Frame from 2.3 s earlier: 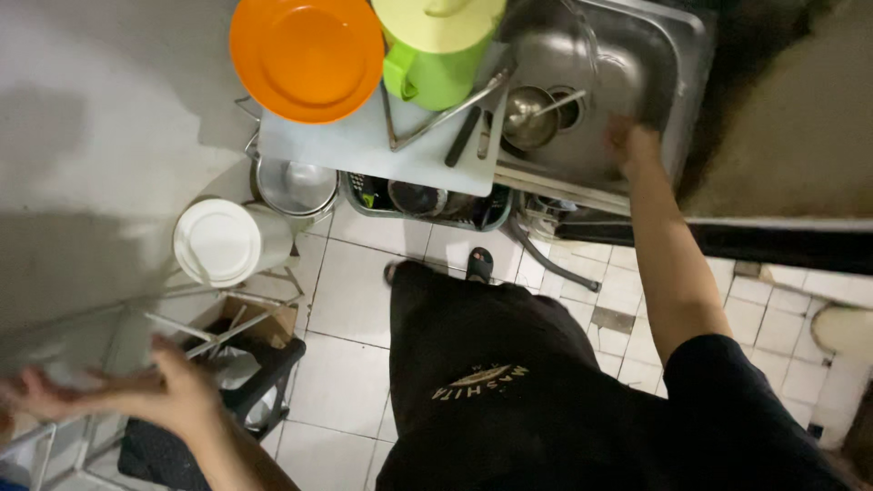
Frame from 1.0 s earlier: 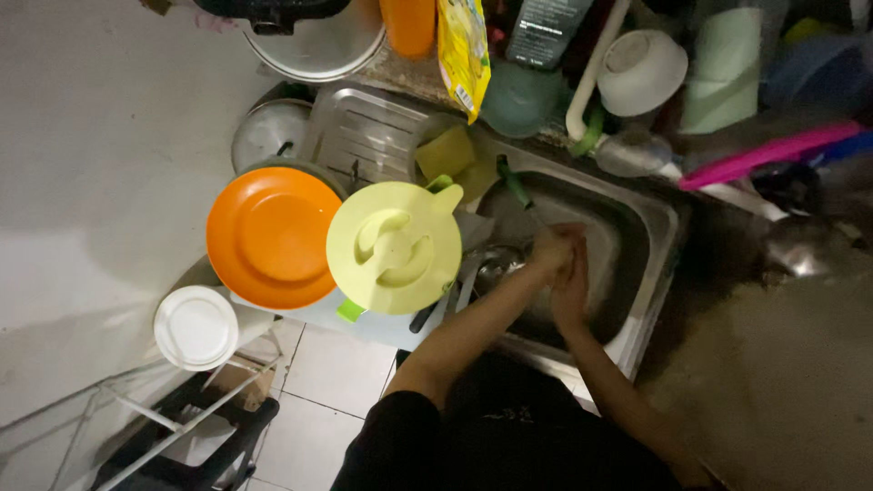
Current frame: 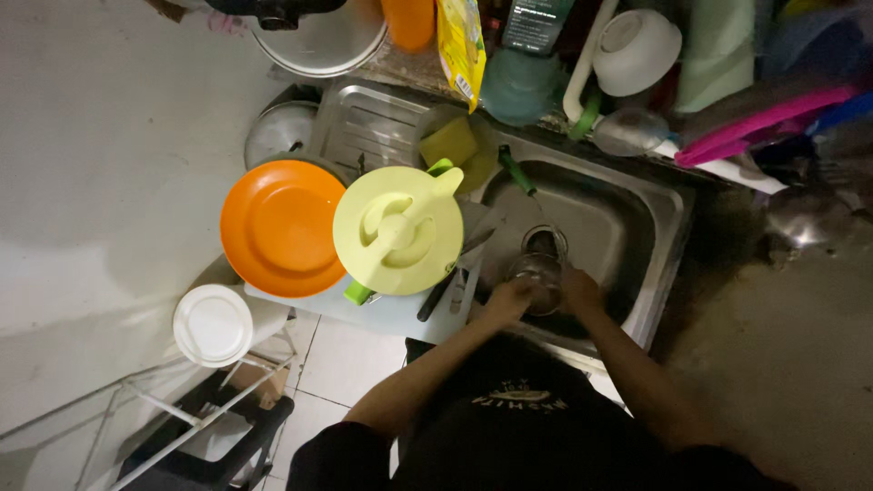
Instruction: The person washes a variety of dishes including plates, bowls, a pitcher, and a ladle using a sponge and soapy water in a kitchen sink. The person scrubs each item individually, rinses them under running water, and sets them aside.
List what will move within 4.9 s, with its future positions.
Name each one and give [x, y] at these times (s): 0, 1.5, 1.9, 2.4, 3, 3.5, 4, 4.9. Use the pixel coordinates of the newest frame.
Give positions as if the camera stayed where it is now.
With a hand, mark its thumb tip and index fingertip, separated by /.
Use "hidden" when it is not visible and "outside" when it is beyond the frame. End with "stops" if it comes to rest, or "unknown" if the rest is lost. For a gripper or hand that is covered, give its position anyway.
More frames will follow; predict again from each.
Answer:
yellow and green sponge: [447, 143] [447, 143] [447, 143] [447, 143] [444, 134] [484, 132] [492, 254] [505, 254]
left hand: [531, 292]/[537, 281] [516, 287]/[518, 296] [553, 283]/[561, 277] [525, 297]/[521, 304] [504, 300]/[492, 314] [514, 278]/[509, 289] [499, 286]/[498, 298] [491, 288]/[497, 287]
right hand: [556, 276]/[560, 270] [567, 246]/[561, 249] [548, 253]/[568, 241] [511, 229]/[506, 210] [451, 151]/[453, 145] [469, 138]/[484, 122] [489, 261]/[493, 230] [503, 248]/[515, 255]

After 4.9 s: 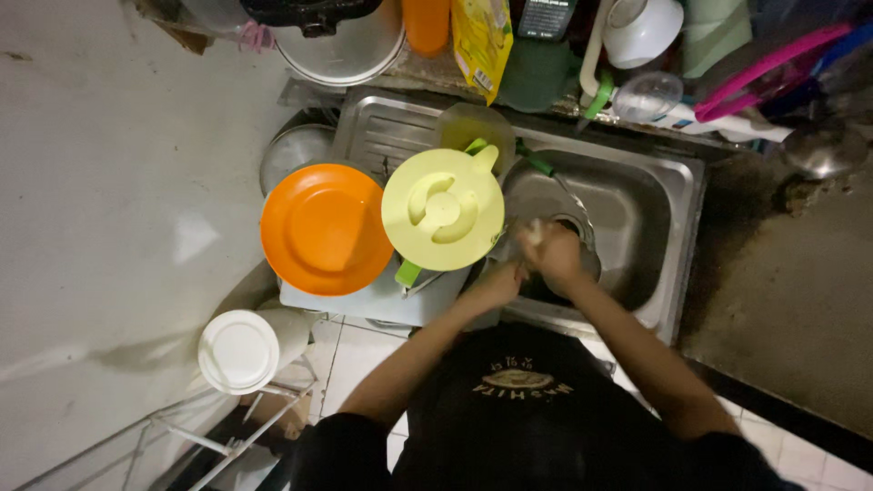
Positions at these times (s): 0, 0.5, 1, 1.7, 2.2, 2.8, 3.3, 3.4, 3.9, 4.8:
metal spoon: hidden [540, 260] [562, 253] [598, 242] [625, 262] [604, 231] [577, 244] [565, 249] [558, 276] [590, 242]
yellow and green sponge: [531, 233] [567, 231] [595, 234] [619, 231] [673, 241] [599, 255] [646, 223] [607, 227] [574, 262] [614, 239]
left hand: [519, 271]/[524, 270] [534, 279]/[537, 280] [562, 273]/[563, 268] [599, 261]/[587, 270] [615, 277]/[605, 278] [572, 275]/[562, 292] [552, 266]/[538, 285] [553, 269]/[545, 279] [551, 276]/[537, 288] [586, 246]/[584, 245]
right hand: [527, 228]/[539, 234] [568, 217]/[565, 237] [604, 223]/[604, 231] [660, 242]/[651, 214] [653, 231]/[661, 221] [587, 246]/[584, 247] [609, 267]/[657, 190] [579, 275]/[599, 193] [586, 261]/[582, 249] [615, 227]/[614, 228]

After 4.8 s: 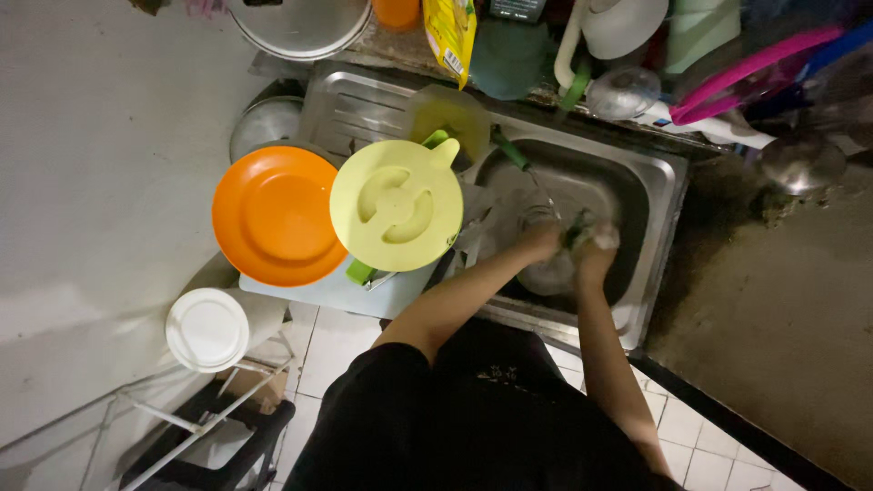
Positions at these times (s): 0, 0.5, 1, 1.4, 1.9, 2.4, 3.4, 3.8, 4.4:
metal spoon: [563, 239] [581, 222] [573, 233] [570, 233] [566, 233] [565, 229] [562, 227] [718, 173] hidden
yellow and green sponge: [591, 235] [602, 286] [597, 297] [597, 297] [595, 298] [597, 299] [594, 297] [591, 296] [591, 303]
left hand: [562, 240]/[561, 239] [591, 217]/[580, 221] [578, 229]/[571, 225] [570, 234]/[567, 232] [563, 232]/[570, 222] [553, 235]/[564, 226] [562, 219]/[572, 208] [675, 196]/[690, 189] [804, 113]/[834, 110]
right hand: [592, 223]/[591, 224] [585, 286]/[603, 286] [623, 283]/[599, 272] [625, 287]/[600, 272] [625, 289]/[599, 274] [630, 288]/[601, 274] [617, 289]/[599, 273] [624, 295]/[596, 277] [624, 297]/[595, 280]

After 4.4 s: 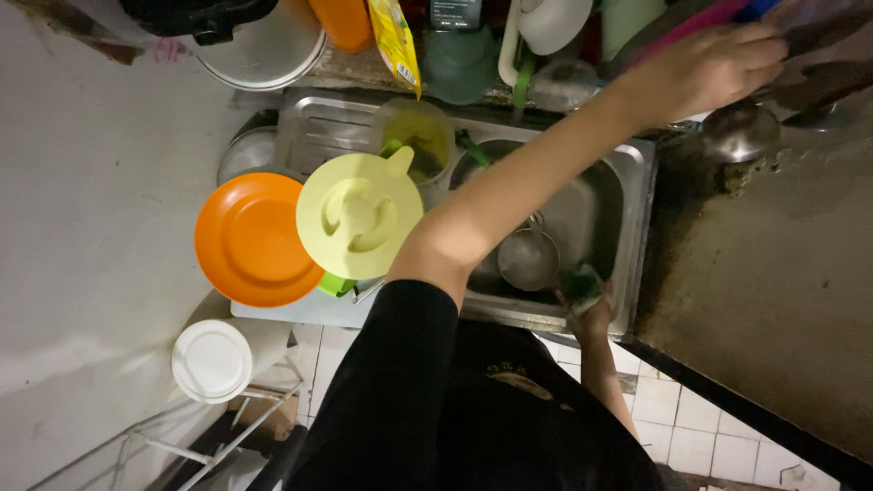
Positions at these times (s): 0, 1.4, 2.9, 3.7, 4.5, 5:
small steel bowl: [528, 259] [530, 255] [587, 236] [576, 232] [586, 217] [594, 210]
yellow and green sponge: [582, 286] [586, 281] [602, 222] [596, 221] [579, 210] [595, 197]
left hand: [749, 73]/[776, 67] [506, 258]/[498, 249] [594, 252]/[606, 264] [561, 245]/[553, 203] [563, 221]/[547, 198] [554, 202]/[540, 184]
right hand: [613, 276]/[584, 263] [617, 273]/[585, 265] [585, 238]/[613, 207] [568, 232]/[589, 201] [562, 223]/[568, 199] [596, 198]/[606, 187]

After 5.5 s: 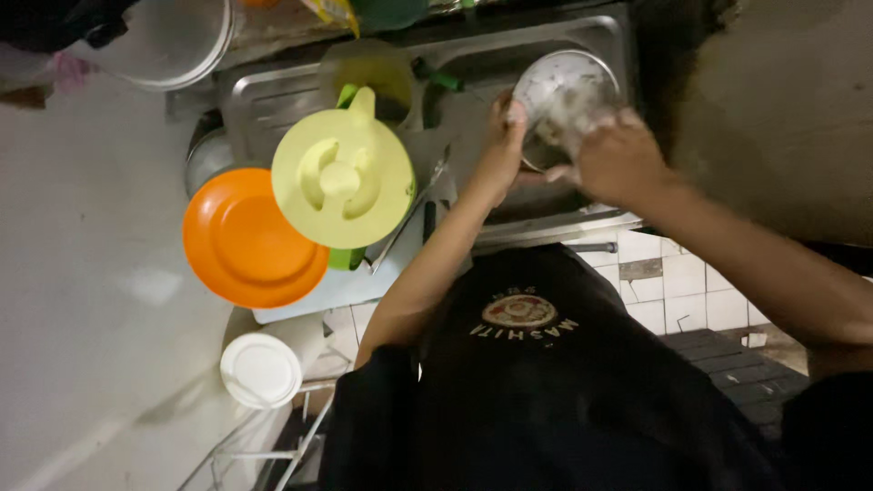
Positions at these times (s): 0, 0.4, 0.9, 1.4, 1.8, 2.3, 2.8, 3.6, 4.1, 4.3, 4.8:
small steel bowl: [566, 106] [551, 126] [557, 128] [543, 149] [515, 146] [513, 149] [528, 175] [539, 156] [553, 162] [551, 163] [536, 139]
yellow and green sponge: [578, 116] [538, 166] [551, 117] [542, 157] [508, 179] [515, 158] [525, 151] [530, 196] [630, 179] [641, 173] [640, 176]
left hand: [514, 107]/[507, 99] [515, 131]/[495, 117] [523, 138]/[507, 115] [508, 145]/[497, 129] [484, 154]/[467, 139] [492, 183]/[466, 131] [504, 188]/[490, 141] [519, 164]/[499, 138] [538, 152]/[521, 145] [535, 142]/[520, 149] [527, 151]/[542, 160]
right hand: [548, 182]/[563, 126] [516, 194]/[517, 151] [537, 181]/[543, 114] [551, 200]/[534, 179] [499, 203]/[493, 163] [503, 200]/[494, 165] [545, 171]/[533, 171] [527, 212]/[521, 180] [623, 182]/[639, 178] [634, 176]/[649, 172] [638, 179]/[645, 178]

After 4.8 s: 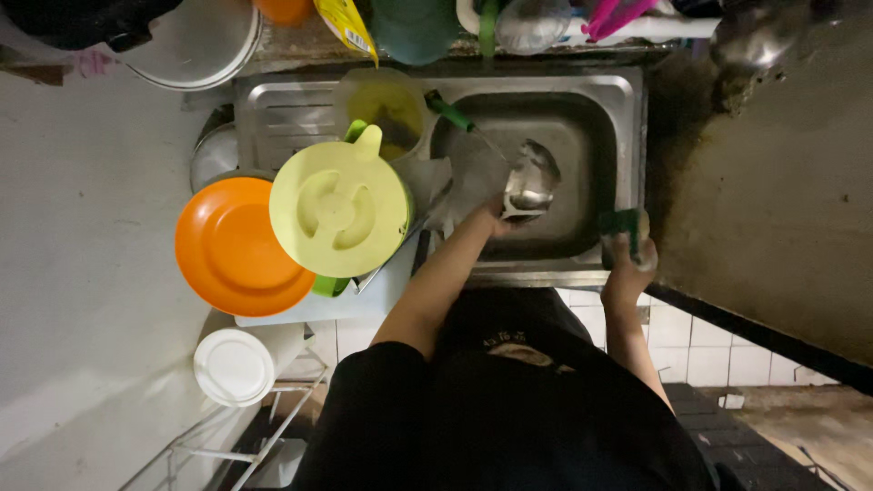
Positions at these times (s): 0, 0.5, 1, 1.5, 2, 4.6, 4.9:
small steel bowl: [529, 179] [503, 170] [553, 185] [535, 191] [545, 208] hidden hidden
yellow and green sponge: [625, 235] [627, 241] [617, 240] [610, 231] [613, 225] [613, 223] [605, 228]
left hand: [520, 190]/[533, 200] [522, 185]/[530, 197] [527, 172]/[523, 167] stops
right hand: [622, 238]/[630, 236] [622, 239]/[640, 236] [614, 240]/[633, 236] [604, 232]/[627, 228] [605, 228]/[625, 221] [610, 227]/[622, 218] [600, 230]/[610, 221]

